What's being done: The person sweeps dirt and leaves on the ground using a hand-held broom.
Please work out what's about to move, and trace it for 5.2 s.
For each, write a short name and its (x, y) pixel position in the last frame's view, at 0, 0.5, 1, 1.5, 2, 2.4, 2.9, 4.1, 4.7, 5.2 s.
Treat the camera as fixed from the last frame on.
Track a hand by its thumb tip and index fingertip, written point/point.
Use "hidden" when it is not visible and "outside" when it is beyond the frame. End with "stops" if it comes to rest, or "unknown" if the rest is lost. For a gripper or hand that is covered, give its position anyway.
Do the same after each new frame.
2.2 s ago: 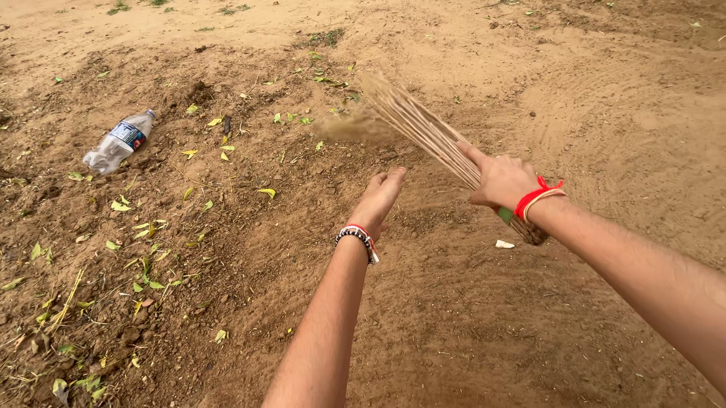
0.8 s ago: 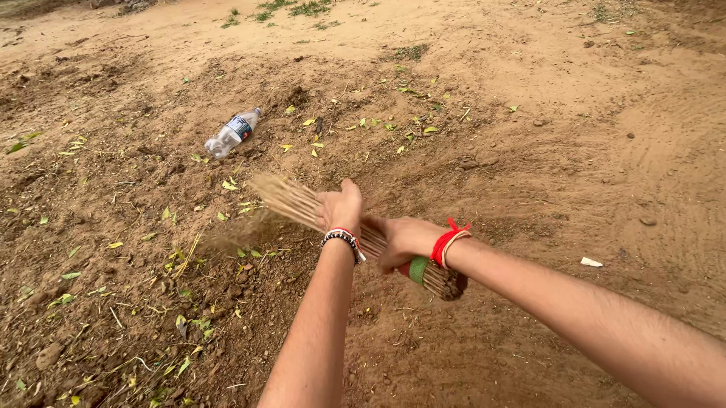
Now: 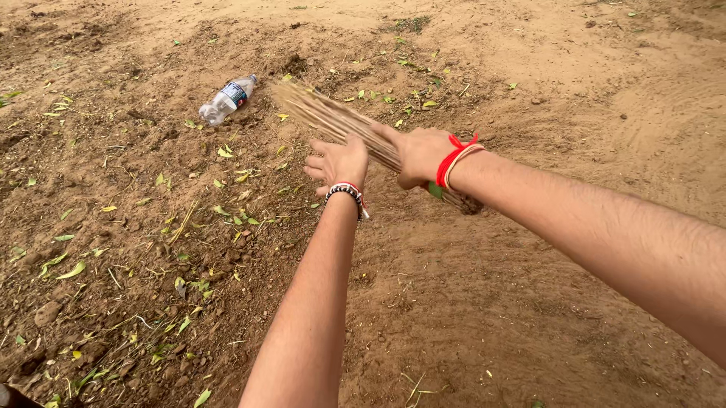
straw hand broom with green and red binding: (374, 142) (422, 218) (480, 172) (376, 132) (433, 136) (291, 204) (453, 121) (443, 162) (449, 167) (434, 131)
left hand: (352, 137)/(307, 146) (367, 157)/(333, 166) (372, 156)/(337, 168) (394, 128)/(371, 165) (377, 145)/(367, 167) (316, 165)/(279, 175) (363, 148)/(328, 140) (432, 130)/(418, 140) (383, 140)/(356, 155) (390, 136)/(348, 132)
right hand: (411, 181)/(379, 123) (443, 251)/(444, 209) (474, 208)/(503, 160) (420, 171)/(403, 119) (450, 161)/(455, 123) (347, 224)/(341, 214) (444, 155)/(474, 109) (458, 191)/(456, 151) (453, 190)/(460, 156) (451, 166)/(451, 118)

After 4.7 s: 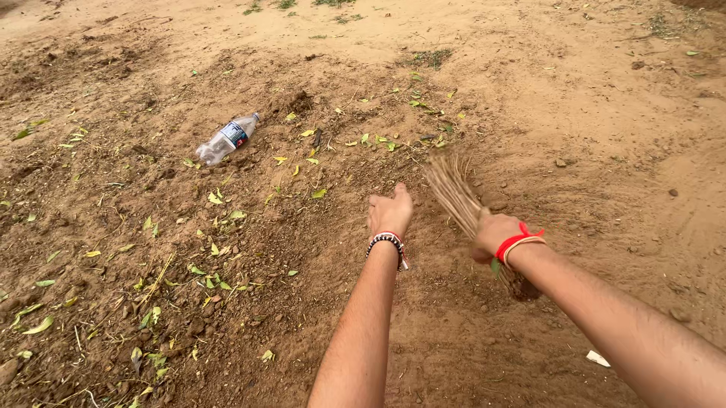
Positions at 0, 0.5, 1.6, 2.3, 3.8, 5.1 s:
straw hand broom with green and red binding: (474, 222) (458, 183) (409, 254) (404, 236) (364, 203) (433, 209)
left hand: (399, 188)/(369, 200) (407, 185)/(360, 176) (410, 169)/(372, 161) (379, 186)/(350, 186) (399, 203)/(400, 223) (409, 197)/(403, 203)
right hand: (477, 251)/(488, 210) (476, 226)/(479, 169) (465, 300)/(424, 232) (464, 278)/(421, 222) (414, 243)/(406, 204) (457, 233)/(453, 201)

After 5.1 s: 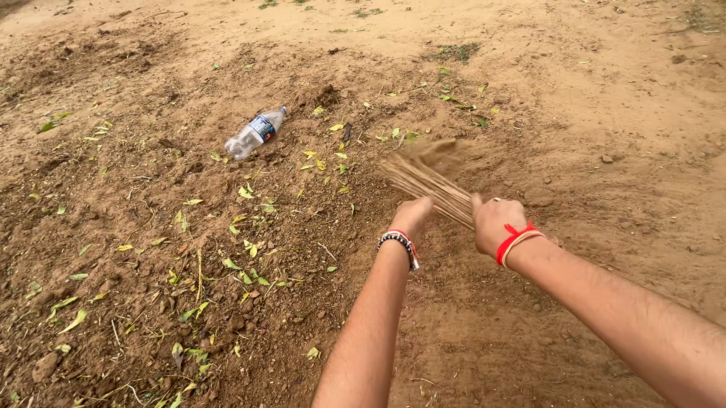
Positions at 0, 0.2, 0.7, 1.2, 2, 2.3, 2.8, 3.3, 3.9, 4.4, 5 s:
straw hand broom with green and red binding: (459, 206) (427, 176) (511, 148) (449, 183) (427, 182) (519, 157) (391, 170) (443, 202) (474, 193) (292, 241) (135, 315)
left hand: (435, 193)/(428, 199) (442, 167)/(445, 186) (450, 153)/(423, 164) (457, 172)/(472, 197) (428, 177)/(427, 197) (420, 167)/(416, 184) (390, 174)/(390, 196) (405, 181)/(393, 207) (394, 186)/(387, 205) (319, 221)/(274, 256) (156, 312)/(120, 327)
right hand: (485, 231)/(481, 198) (463, 216)/(463, 174) (533, 184)/(540, 142) (471, 218)/(480, 184) (485, 225)/(466, 174) (516, 180)/(545, 157) (430, 217)/(424, 172) (471, 234)/(472, 200) (478, 225)/(493, 194) (331, 281)/(333, 242) (201, 284)/(183, 273)

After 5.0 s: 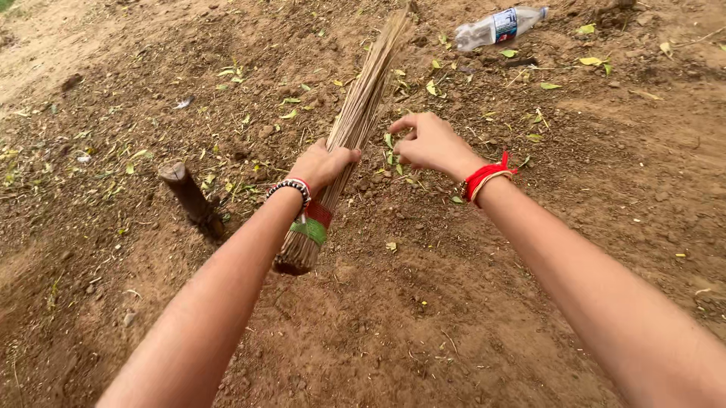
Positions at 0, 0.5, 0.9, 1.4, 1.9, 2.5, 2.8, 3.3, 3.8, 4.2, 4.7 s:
straw hand broom with green and red binding: (344, 147) (354, 273) (310, 196) (334, 218) (380, 246) (359, 257) (299, 239) (380, 270) (315, 201) (400, 256) (323, 203)
left hand: (355, 153)/(333, 151) (328, 296)/(315, 277) (314, 206)/(297, 211) (316, 243)/(305, 237) (369, 253)/(358, 239) (339, 277)/(331, 264) (284, 254)/(273, 250) (352, 283)/(340, 266) (318, 211)/(304, 222) (386, 270)/(369, 262) (317, 182)/(341, 206)
right hand: (392, 149)/(385, 134) (322, 158)/(346, 157) (335, 140)/(350, 124) (371, 153)/(383, 130) (373, 157)/(383, 132) (370, 148)/(379, 117) (362, 154)/(368, 125) (367, 162)/(373, 127) (382, 157)/(390, 124) (389, 168)/(393, 134) (341, 195)/(359, 198)

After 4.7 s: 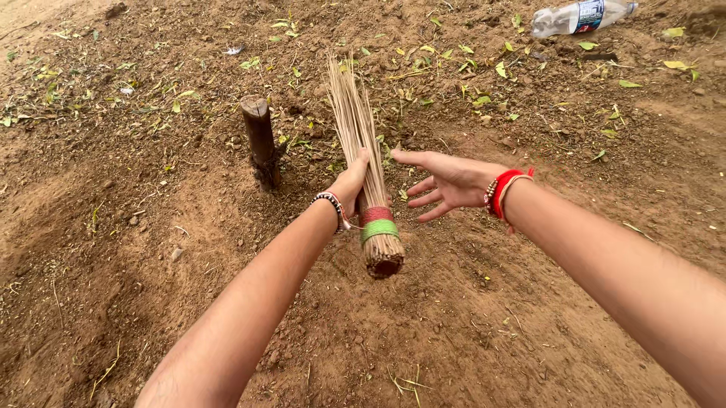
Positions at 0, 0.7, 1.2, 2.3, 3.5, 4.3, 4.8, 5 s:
straw hand broom with green and red binding: (365, 170) (581, 149) (473, 93) (602, 148) (560, 179) (535, 175) (565, 151) (537, 173)
left hand: (365, 147)/(381, 176) (556, 141)/(537, 146) (457, 72)/(442, 91) (496, 112)/(475, 112) (523, 117)/(495, 126) (512, 123)/(474, 126) (493, 101)/(448, 99) (478, 105)/(435, 100)
right hand: (396, 158)/(407, 167) (543, 145)/(554, 147) (452, 102)/(451, 94) (571, 181)/(625, 138) (535, 195)/(536, 190) (522, 194)/(518, 191) (518, 171)/(581, 147) (491, 189)/(513, 188)

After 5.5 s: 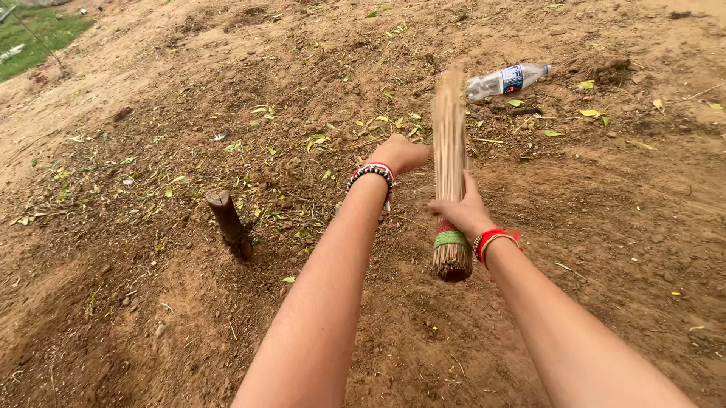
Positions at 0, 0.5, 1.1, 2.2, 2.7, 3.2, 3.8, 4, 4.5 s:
straw hand broom with green and red binding: (450, 179) (444, 213) (539, 205) (487, 181) (555, 183) (503, 167) (549, 188) (495, 180) (605, 174)
left hand: (425, 156)/(409, 155) (462, 158)/(443, 157) (502, 161)/(477, 152) (491, 154)/(442, 155) (516, 154)/(482, 149) (484, 149)/(450, 145) (481, 147)/(446, 144) (482, 143)/(451, 142) (483, 144)/(453, 131)
right hand: (430, 207)/(464, 166) (444, 234)/(442, 214) (519, 228)/(543, 204) (511, 214)/(504, 177) (538, 202)/(568, 173) (511, 195)/(511, 154) (545, 217)/(563, 181) (507, 208)/(503, 169) (580, 192)/(628, 164)

